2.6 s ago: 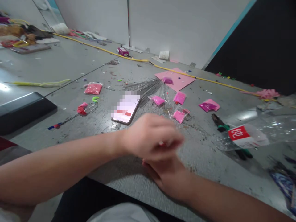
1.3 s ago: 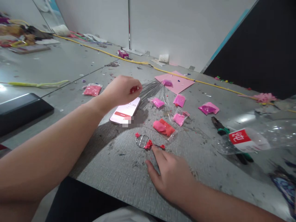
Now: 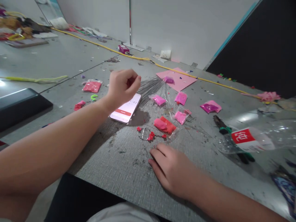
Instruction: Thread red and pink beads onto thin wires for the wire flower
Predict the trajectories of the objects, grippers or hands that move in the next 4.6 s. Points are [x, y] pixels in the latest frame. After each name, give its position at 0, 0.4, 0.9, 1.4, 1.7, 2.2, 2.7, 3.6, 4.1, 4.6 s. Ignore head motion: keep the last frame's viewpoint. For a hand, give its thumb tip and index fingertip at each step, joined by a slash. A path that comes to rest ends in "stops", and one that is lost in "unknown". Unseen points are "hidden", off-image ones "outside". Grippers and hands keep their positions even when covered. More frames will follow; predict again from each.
smartphone with lit screen: [126, 109] [126, 109] [125, 109] [127, 101] stops
left hand: [140, 78]/[136, 86] [138, 81]/[135, 86] [140, 110]/[128, 90] [140, 102]/[130, 90] [163, 112]/[162, 113] [162, 113]/[161, 115] stops
right hand: [152, 161]/[152, 162] [155, 156]/[157, 164] [151, 157]/[150, 160] [151, 158]/[149, 161] [149, 158]/[148, 162] [149, 160]/[138, 157] [154, 152]/[146, 155] [142, 160]/[141, 159] [145, 155]/[142, 156] [140, 159]/[140, 160]

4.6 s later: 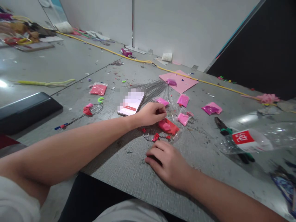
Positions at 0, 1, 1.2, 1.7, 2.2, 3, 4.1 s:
oval lump of pink clay: [164, 126] [164, 126] [164, 126] [164, 126] [166, 127] [167, 113] [160, 107]
left hand: [165, 115]/[164, 117] [164, 115]/[163, 117] [164, 115]/[163, 117] [164, 116]/[163, 117] [169, 122]/[173, 121] [171, 119]/[170, 115] [170, 111]/[166, 110]
right hand: [147, 159]/[147, 160] [153, 160]/[149, 161] [160, 152]/[154, 149] [154, 162]/[147, 163] [150, 161]/[146, 161] [192, 118]/[191, 104] [169, 112]/[167, 113]

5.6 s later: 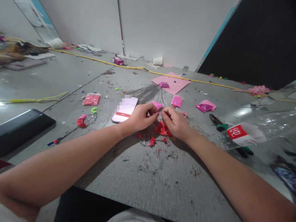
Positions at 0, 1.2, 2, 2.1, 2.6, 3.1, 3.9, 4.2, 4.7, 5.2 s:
oval lump of pink clay: [150, 113] [157, 116] [154, 115] [153, 114] [153, 120] [153, 118] [153, 116] stops
left hand: [159, 114]/[157, 117] [162, 119]/[162, 117] [159, 115]/[159, 116] [158, 116]/[160, 116] [158, 114]/[159, 113] [161, 118]/[159, 120] [157, 121]/[158, 116] [157, 120]/[156, 119] [158, 116]/[154, 120] [158, 116]/[155, 120]
right hand: [161, 115]/[161, 117] [161, 115]/[162, 117] [162, 115]/[161, 115] [163, 113]/[161, 114] [160, 117]/[159, 118] [161, 118]/[157, 118] [159, 119]/[160, 121] [160, 120]/[161, 122] [161, 116]/[160, 117] [168, 112]/[168, 115]

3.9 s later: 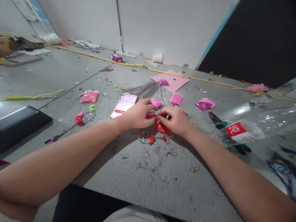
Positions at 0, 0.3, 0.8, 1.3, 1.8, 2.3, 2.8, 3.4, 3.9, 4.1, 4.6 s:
right hand: [158, 117]/[159, 119] [159, 118]/[160, 119] [161, 114]/[159, 115] [167, 109]/[168, 112] [162, 107]/[163, 109] [164, 104]/[165, 104] [169, 102]/[170, 106] [166, 106]/[168, 104] [165, 104]/[166, 104] [167, 103]/[167, 108] [172, 97]/[166, 106]

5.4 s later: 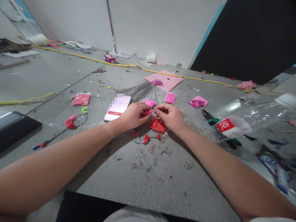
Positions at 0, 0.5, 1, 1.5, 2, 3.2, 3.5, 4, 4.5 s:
left hand: [152, 114]/[149, 116] [151, 114]/[148, 118] [151, 116]/[149, 114] [150, 117]/[148, 116] [149, 116]/[149, 116] [153, 111]/[145, 116] [152, 113]/[141, 117] stops
right hand: [154, 109]/[154, 110] [152, 111]/[150, 111] [152, 112]/[152, 114] [154, 114]/[155, 117] [157, 110]/[158, 114] [153, 114]/[150, 114] [152, 116]/[147, 113] [152, 114]/[148, 112] [149, 115]/[150, 111]

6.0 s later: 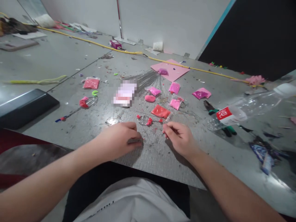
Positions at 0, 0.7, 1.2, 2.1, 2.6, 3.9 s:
right hand: [164, 125]/[166, 135] [165, 130]/[170, 139] [177, 124]/[170, 130] [180, 132]/[176, 129] stops

